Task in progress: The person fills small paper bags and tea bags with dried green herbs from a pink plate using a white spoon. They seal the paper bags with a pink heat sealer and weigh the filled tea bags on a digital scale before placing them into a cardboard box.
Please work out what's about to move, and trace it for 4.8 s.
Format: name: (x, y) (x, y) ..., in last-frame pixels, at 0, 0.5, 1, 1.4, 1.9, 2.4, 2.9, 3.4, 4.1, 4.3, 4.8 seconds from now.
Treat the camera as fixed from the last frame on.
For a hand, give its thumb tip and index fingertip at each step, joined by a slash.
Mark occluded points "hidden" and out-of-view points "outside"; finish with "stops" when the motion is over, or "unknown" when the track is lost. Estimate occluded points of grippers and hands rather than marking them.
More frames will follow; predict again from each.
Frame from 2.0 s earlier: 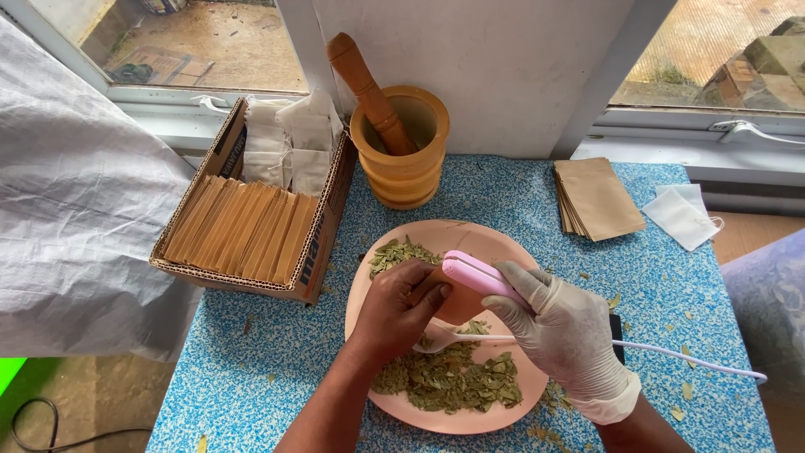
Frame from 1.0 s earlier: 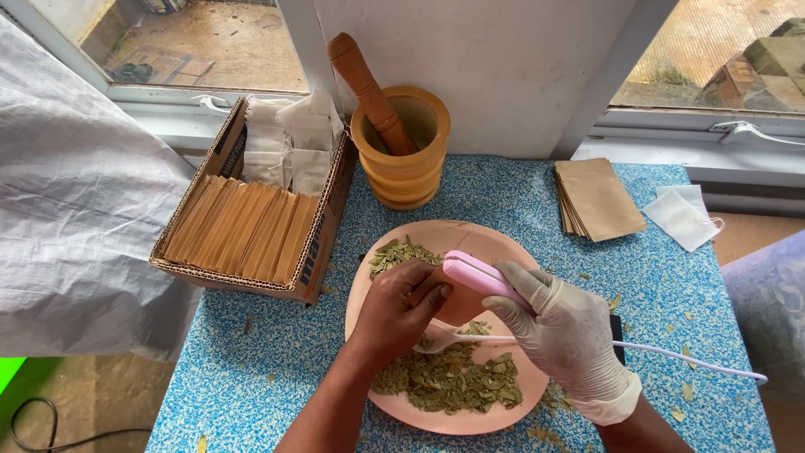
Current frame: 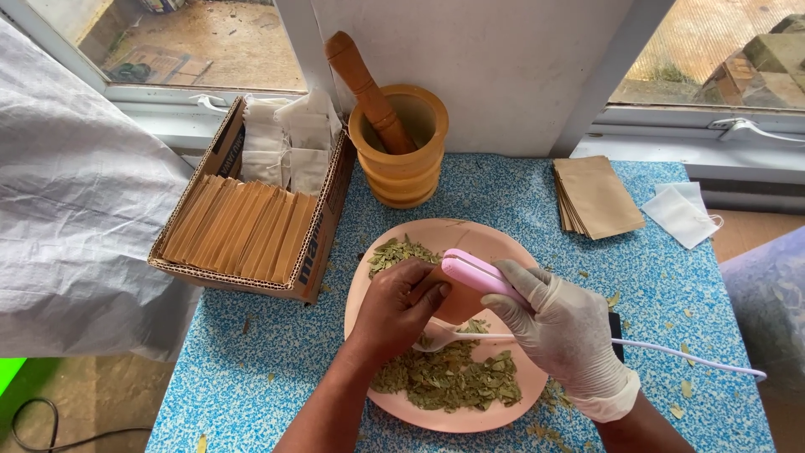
pink heat sealer: (497, 282) (534, 258) (669, 255) (656, 279) (661, 284) (666, 293) stops
small brown paper bag: (452, 297) (459, 288) (453, 282) (444, 275) (447, 273) (447, 263) (439, 286) (443, 294) (226, 194) (251, 208) (268, 219)
left hand: (447, 286)/(444, 284) (445, 283)/(441, 286) (442, 280)/(437, 285) (433, 273)/(429, 250) (436, 273)/(429, 246) (433, 267)/(423, 241) (407, 256)/(402, 239) (417, 269)/(424, 253) (198, 219)/(187, 212) (225, 224)/(215, 218) (250, 234)/(241, 226)
right hand: (489, 299)/(499, 262) (521, 283)/(547, 224) (658, 254)/(690, 230) (651, 279)/(678, 282) (654, 277)/(702, 249) (460, 269)/(464, 226) (470, 281)/(460, 258) (473, 281)/(466, 255) (489, 264)/(493, 231) stops

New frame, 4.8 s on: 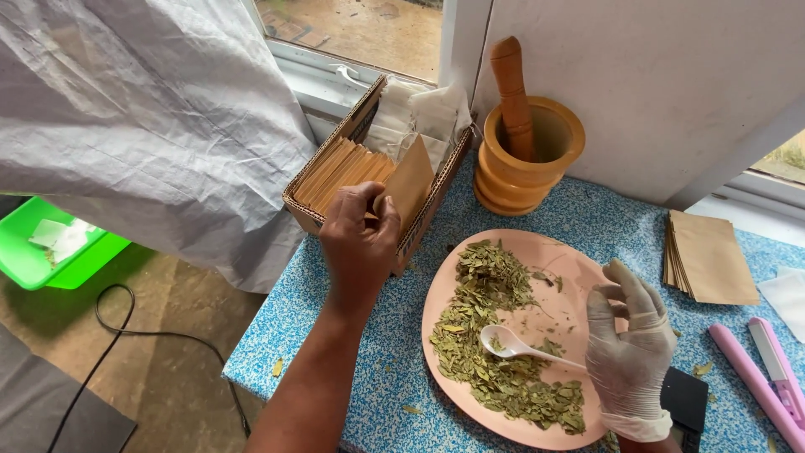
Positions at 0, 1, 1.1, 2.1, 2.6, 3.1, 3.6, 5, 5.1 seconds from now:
left hand: (386, 200)/(384, 192) (465, 234)/(424, 168) (468, 234)/(425, 168) (460, 249)/(421, 180) (456, 247)/(424, 177) (448, 229)/(410, 167) (426, 195)/(384, 147) (377, 102)/(384, 97) (379, 88)/(387, 85)
right hand: (597, 292)/(611, 263) (595, 293)/(609, 264) (596, 294)/(609, 263) (593, 295)/(606, 266) (593, 295)/(606, 267) (589, 296)/(602, 268) (586, 296)/(598, 268) (554, 323)/(564, 288) (555, 319)/(565, 286)

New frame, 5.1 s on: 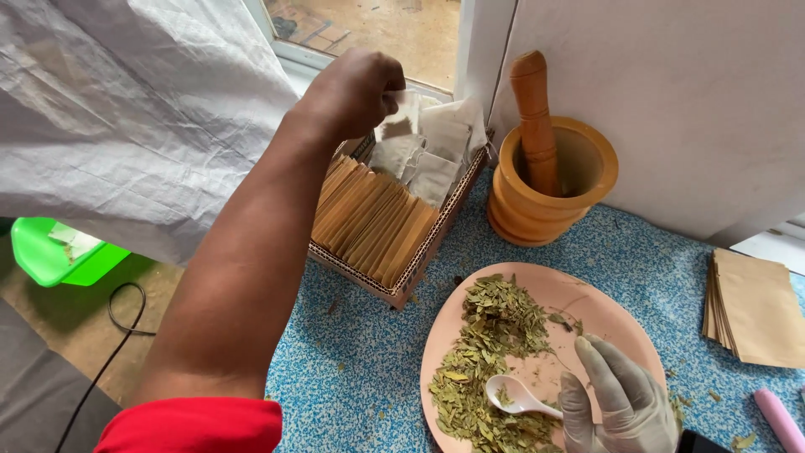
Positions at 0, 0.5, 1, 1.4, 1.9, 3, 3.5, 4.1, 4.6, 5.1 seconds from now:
filled white tea bag: (396, 116) (482, 213) (566, 394) (574, 411) (578, 426) outside (587, 436) (578, 389) (566, 370) (571, 368)
left hand: (384, 103)/(393, 100) (487, 202)/(491, 205) (552, 373)/(578, 375) (566, 393)/(585, 376) (567, 393)/(593, 397) (600, 450)/(611, 356) (580, 416)/(579, 412) (582, 420)/(583, 377) (572, 399)/(573, 366) (575, 397)/(577, 362)
right hand: (570, 377)/(585, 341) (570, 384)/(591, 347) (573, 424)/(603, 360) (611, 444)/(626, 417) (597, 446)/(617, 419) outside/(650, 390) (577, 441)/(648, 380) (594, 433)/(643, 383) outside outside

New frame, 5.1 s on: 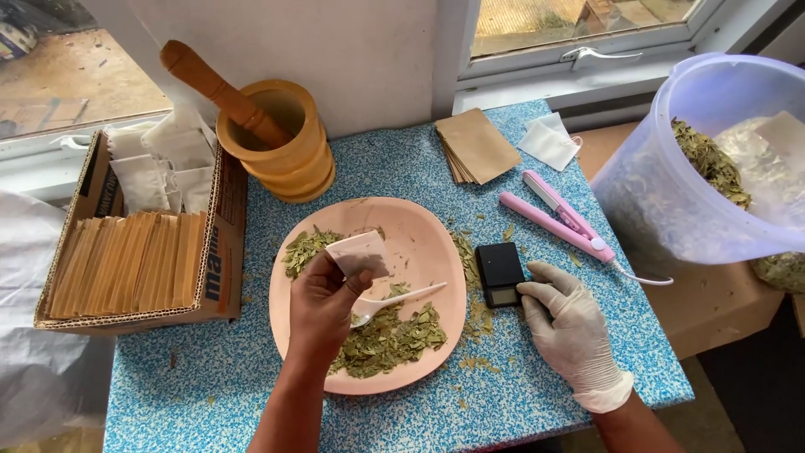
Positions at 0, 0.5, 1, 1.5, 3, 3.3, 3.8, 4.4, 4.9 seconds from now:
filled white tea bag: (360, 257) (368, 258) (379, 261) (381, 261) (398, 269) (409, 268) (502, 242) (505, 247) (503, 255)
left hand: (370, 274)/(365, 250) (379, 279)/(373, 255) (387, 283)/(381, 253) (388, 283)/(382, 255) (408, 295)/(394, 269) (409, 297)/(397, 267) (380, 277)/(373, 254) stops
right hand: (525, 301)/(520, 286) (526, 301)/(527, 274) (512, 304)/(515, 269) (512, 302)/(515, 268) (421, 285)/(428, 255) (428, 278)/(430, 253) (512, 249)/(517, 223) (519, 258)/(524, 233) (520, 266)/(529, 240)

